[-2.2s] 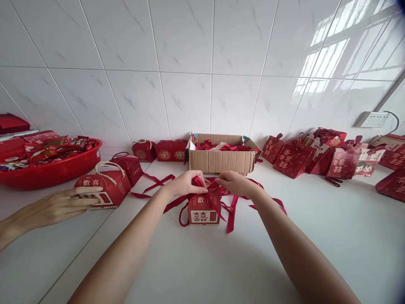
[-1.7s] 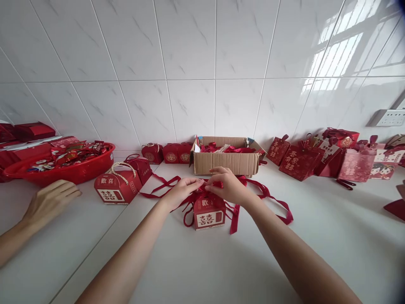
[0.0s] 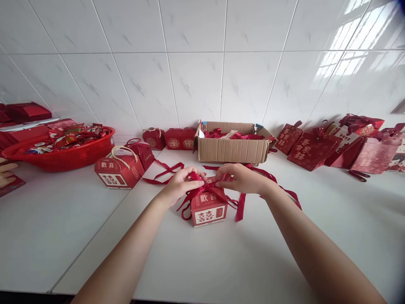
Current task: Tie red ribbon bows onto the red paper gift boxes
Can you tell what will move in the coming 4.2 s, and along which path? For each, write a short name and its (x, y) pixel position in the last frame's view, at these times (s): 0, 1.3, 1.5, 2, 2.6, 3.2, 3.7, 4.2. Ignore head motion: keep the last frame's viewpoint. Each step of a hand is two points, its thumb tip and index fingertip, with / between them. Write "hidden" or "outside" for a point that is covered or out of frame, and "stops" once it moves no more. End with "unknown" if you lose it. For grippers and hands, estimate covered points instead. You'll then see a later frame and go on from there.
left hand: (205, 182)/(198, 183) (213, 184)/(201, 181) (214, 186)/(201, 182) (214, 188)/(202, 183) (214, 185)/(204, 183) (213, 186)/(204, 182) (206, 172)/(204, 182) (214, 187)/(203, 183)
right hand: (218, 184)/(218, 185) (214, 172)/(216, 178) (214, 172)/(217, 178) (214, 170)/(219, 177) (227, 176)/(218, 174) (227, 184)/(221, 181) (222, 189)/(216, 188) (214, 176)/(223, 186)

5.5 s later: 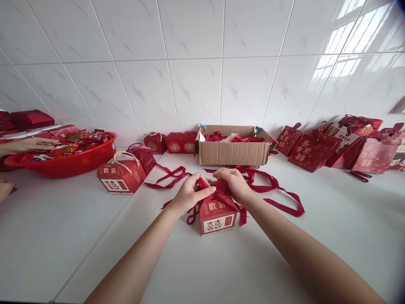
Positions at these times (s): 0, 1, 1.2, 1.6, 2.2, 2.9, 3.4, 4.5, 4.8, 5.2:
red satin ribbon bow: (213, 188) (215, 194) (215, 194) (210, 195) (210, 195) (209, 196) (209, 196) (215, 196) stops
left hand: (214, 188)/(205, 189) (206, 176)/(213, 186) (205, 175)/(214, 185) (204, 177)/(209, 188) (201, 181)/(206, 187) (203, 181)/(211, 182) (203, 182)/(206, 186) (202, 172)/(201, 189) (201, 171)/(200, 190) (194, 167)/(205, 177)
right hand: (214, 172)/(218, 179) (219, 167)/(221, 174) (218, 181)/(218, 185) (216, 194)/(216, 198) (215, 195)/(217, 199) (217, 199)/(218, 201) (217, 198)/(220, 202) (233, 186)/(228, 186) (234, 182)/(229, 184) (244, 180)/(235, 179)

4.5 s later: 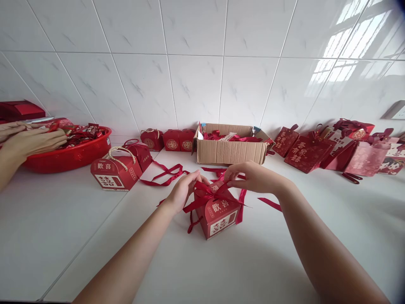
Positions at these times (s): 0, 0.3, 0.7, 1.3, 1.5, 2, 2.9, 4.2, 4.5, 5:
red gift box with red cord handles: (218, 215) (218, 214) (218, 214) (218, 214) (216, 213) (217, 203) (218, 203) (227, 190) stops
red satin ribbon bow: (212, 194) (212, 194) (212, 194) (212, 194) (212, 194) (212, 186) (216, 184) (226, 177) stops
left hand: (199, 170)/(198, 187) (198, 169)/(197, 188) (192, 165)/(203, 175) (176, 163)/(177, 175) (183, 164)/(179, 181) (189, 168)/(193, 180) (206, 199)/(213, 184) (228, 208)/(231, 202) (221, 198)/(227, 191) (223, 201)/(217, 176)
right hand: (230, 185)/(225, 185) (232, 181)/(226, 182) (241, 179)/(233, 178) (241, 228)/(224, 179) (234, 232)/(228, 182) (229, 213)/(227, 186) (231, 214)/(223, 213) (234, 203)/(226, 199) (234, 203)/(225, 199) (244, 205)/(233, 209)

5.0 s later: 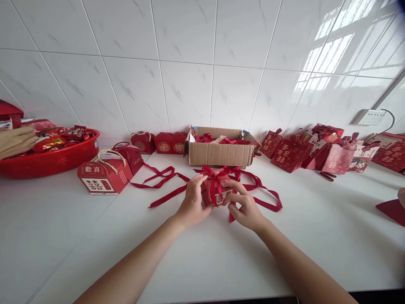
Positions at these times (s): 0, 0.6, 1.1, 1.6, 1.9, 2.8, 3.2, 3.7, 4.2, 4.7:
red gift box with red cord handles: (216, 190) (217, 189) (218, 187) (219, 186) (220, 187) (280, 179) (303, 177) (303, 181) stops
red satin ribbon bow: (215, 178) (214, 176) (222, 182) (214, 172) (214, 172) (281, 170) (306, 169) stops
long red satin ribbon: (162, 179) (162, 179) (162, 179) (162, 179) (162, 179) (162, 179) (162, 179) (165, 179) (194, 211) (206, 201)
left hand: (214, 201)/(208, 177) (217, 204)/(211, 182) (213, 201)/(203, 171) (217, 204)/(211, 180) (217, 205)/(210, 180) (218, 212)/(220, 196) (206, 199)/(209, 192) (170, 181)/(167, 173) (214, 207)/(216, 211) (220, 208)/(224, 210)
right hand: (233, 204)/(222, 207) (243, 193)/(242, 193) (241, 186)/(239, 185) (240, 188)/(237, 182) (238, 203)/(232, 178) unknown

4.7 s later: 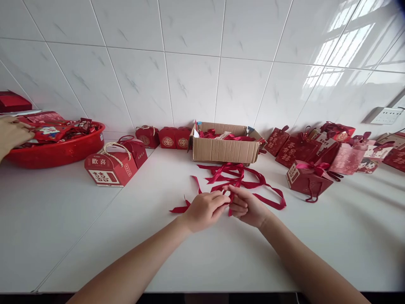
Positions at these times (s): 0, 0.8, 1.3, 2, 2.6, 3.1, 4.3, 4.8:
red gift box with cream rope handles: (111, 168) (111, 168) (112, 169) (116, 165) (167, 154) (176, 155) stops
dark red gift box with gold rope handles: (147, 136) (147, 136) (147, 136) (147, 136) (147, 136) (147, 136) (137, 135) (135, 137)
dark red gift box with dark cord handles: (135, 151) (135, 151) (135, 151) (139, 149) (179, 142) (183, 140) (184, 141) hidden
long red satin ribbon: (212, 196) (220, 188) (224, 182) (228, 178) (228, 177) (226, 177) (227, 178) (230, 180)
left hand: (223, 204)/(228, 206) (168, 155)/(160, 145) (144, 151)/(125, 140) (131, 139)/(115, 135) (175, 137)/(160, 130) (175, 133)/(170, 134) (147, 140)/(131, 141) (153, 154)/(122, 140)
right hand: (231, 185)/(228, 192) (261, 174)/(258, 172) (265, 169)/(263, 168) (273, 170)/(271, 169) (272, 170)/(270, 168) (270, 172)/(268, 168) (265, 173)/(261, 170) (263, 170)/(267, 167)

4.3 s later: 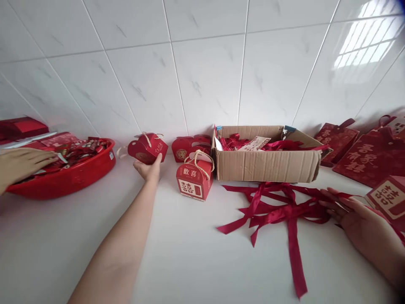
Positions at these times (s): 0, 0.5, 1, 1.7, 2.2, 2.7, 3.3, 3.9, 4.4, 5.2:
dark red gift box with gold rope handles: (147, 149) (137, 164) (278, 233) (287, 258) (274, 252) (274, 250) (274, 251) (275, 249) outside (287, 272)
long red satin ribbon: (278, 211) (276, 212) (328, 221) (327, 221) (324, 219) (321, 221) (317, 233) (330, 245) hidden (375, 291)
left hand: (158, 156)/(141, 158) (166, 183)/(118, 172) (270, 271)/(248, 212) (280, 300)/(266, 227) (265, 290)/(255, 219) (264, 292)/(255, 220) (265, 295)/(253, 219) (265, 293)/(247, 209) (296, 258)/(285, 206) (289, 258)/(269, 218)
right hand: (340, 198)/(330, 192) (340, 196)/(341, 189) (363, 205)/(340, 212) (321, 231)/(322, 231) (347, 235)/(328, 190) (334, 235)/(315, 193) (331, 230)/(308, 217) (342, 236)/(316, 220) unknown

